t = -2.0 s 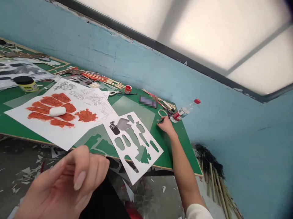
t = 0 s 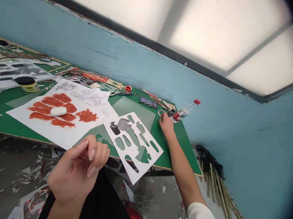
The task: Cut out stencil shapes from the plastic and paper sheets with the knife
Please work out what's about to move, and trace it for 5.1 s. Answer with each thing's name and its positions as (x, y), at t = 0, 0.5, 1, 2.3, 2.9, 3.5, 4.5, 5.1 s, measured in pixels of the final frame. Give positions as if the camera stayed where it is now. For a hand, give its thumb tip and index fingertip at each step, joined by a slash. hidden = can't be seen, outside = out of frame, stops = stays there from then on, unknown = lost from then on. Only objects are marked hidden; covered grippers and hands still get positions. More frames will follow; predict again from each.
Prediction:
green craft knife: (162, 117) (167, 117) (156, 119) (130, 125) (133, 122) (131, 126) stops
small clear plastic piece: hidden (156, 119) (139, 125) (120, 126) (122, 124) stops
left hand: (86, 138)/(88, 160) (118, 135)/(115, 138) (130, 149)/(128, 137) (119, 129)/(117, 125) (126, 140)/(126, 129) (125, 141)/(125, 132) (123, 142)/(123, 130) (124, 141)/(124, 130)
right hand: (156, 117)/(159, 115) (157, 112)/(159, 109) (145, 115)/(145, 115) (127, 131)/(124, 130) (129, 128)/(127, 126) (127, 132)/(123, 129) (127, 131)/(124, 131) (128, 129)/(125, 129)

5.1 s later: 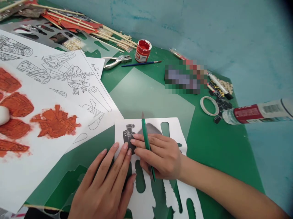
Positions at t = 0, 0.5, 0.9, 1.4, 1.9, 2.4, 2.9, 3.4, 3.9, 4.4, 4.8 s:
green craft knife: (147, 145) (147, 145) (147, 145) (147, 146) (147, 146) (152, 144) (150, 145) (153, 139) stops
left hand: (133, 175)/(132, 151) (133, 174)/(132, 152) (126, 167)/(129, 144) (127, 166)/(130, 142) (127, 166)/(130, 143) (128, 165)/(131, 141) stops
right hand: (140, 159)/(134, 154) (141, 159)/(134, 153) (140, 161)/(134, 153) (138, 159)/(133, 152) (140, 160)/(133, 153) (142, 153)/(136, 151) (141, 152)/(136, 152) (146, 143)/(140, 148) stops

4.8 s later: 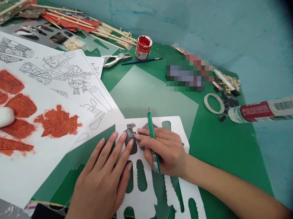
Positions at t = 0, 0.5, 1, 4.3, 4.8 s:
green craft knife: (153, 139) (153, 140) (153, 140) (146, 138) (146, 139)
right hand: (146, 144)/(139, 148) (146, 144)/(139, 147) (146, 144)/(138, 147) (140, 145)/(134, 142) (139, 145)/(134, 141)

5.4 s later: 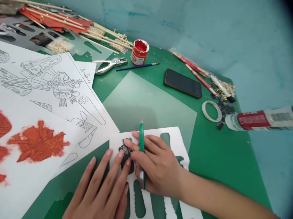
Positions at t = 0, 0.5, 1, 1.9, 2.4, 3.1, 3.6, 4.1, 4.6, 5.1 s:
green craft knife: (142, 152) (134, 142) (131, 132) (142, 143) (139, 139) (142, 139) (146, 141) (146, 142) (142, 137) (141, 139)
small clear plastic piece: (127, 155) (124, 149) (125, 151) (126, 153) (124, 151) (126, 152) (127, 151) (127, 153) (126, 147) (125, 150)
left hand: (125, 186)/(130, 160) (120, 170)/(126, 154) (122, 166)/(123, 151) (131, 179)/(131, 162) (128, 178)/(129, 161) (128, 177)/(130, 162) (124, 172)/(129, 159) (121, 172)/(129, 155) (119, 178)/(129, 167) (121, 187)/(129, 168)
right hand: (138, 161)/(127, 155) (131, 154)/(120, 140) (120, 153)/(119, 139) (126, 174)/(122, 144) (123, 169)/(122, 147) (127, 161)/(125, 150) (129, 163)/(129, 152) (129, 163)/(132, 153) (128, 159)/(126, 145) (125, 162)/(124, 145)

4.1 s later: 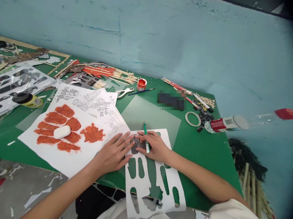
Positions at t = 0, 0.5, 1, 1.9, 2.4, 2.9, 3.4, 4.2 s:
green craft knife: (146, 137) (144, 135) (143, 135) (211, 183) outside hidden (157, 134) (165, 146)
left hand: (132, 155)/(136, 144) (130, 159)/(136, 152) (131, 165)/(136, 152) (136, 161)/(138, 150) unknown
right hand: (136, 149)/(138, 143) (135, 147)/(134, 139) (134, 148)/(133, 139) (165, 218)/(167, 183) outside unknown

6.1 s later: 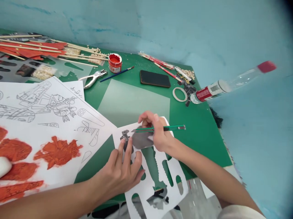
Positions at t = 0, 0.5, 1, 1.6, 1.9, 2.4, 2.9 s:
green craft knife: (158, 128) (163, 139) (147, 170) (144, 170) (145, 172) (148, 174) (148, 171)
left hand: (142, 167)/(136, 152) (137, 159)/(135, 147) (128, 153)/(128, 143) (120, 153)/(129, 142) (118, 151)/(128, 140) (122, 154)/(128, 139) (119, 154)/(125, 143)
right hand: (152, 113)/(138, 124) (151, 129)/(145, 132) (135, 161)/(130, 161) (134, 158)/(127, 153) (134, 159)/(128, 154) (134, 163)/(131, 157) (133, 166)/(131, 159)

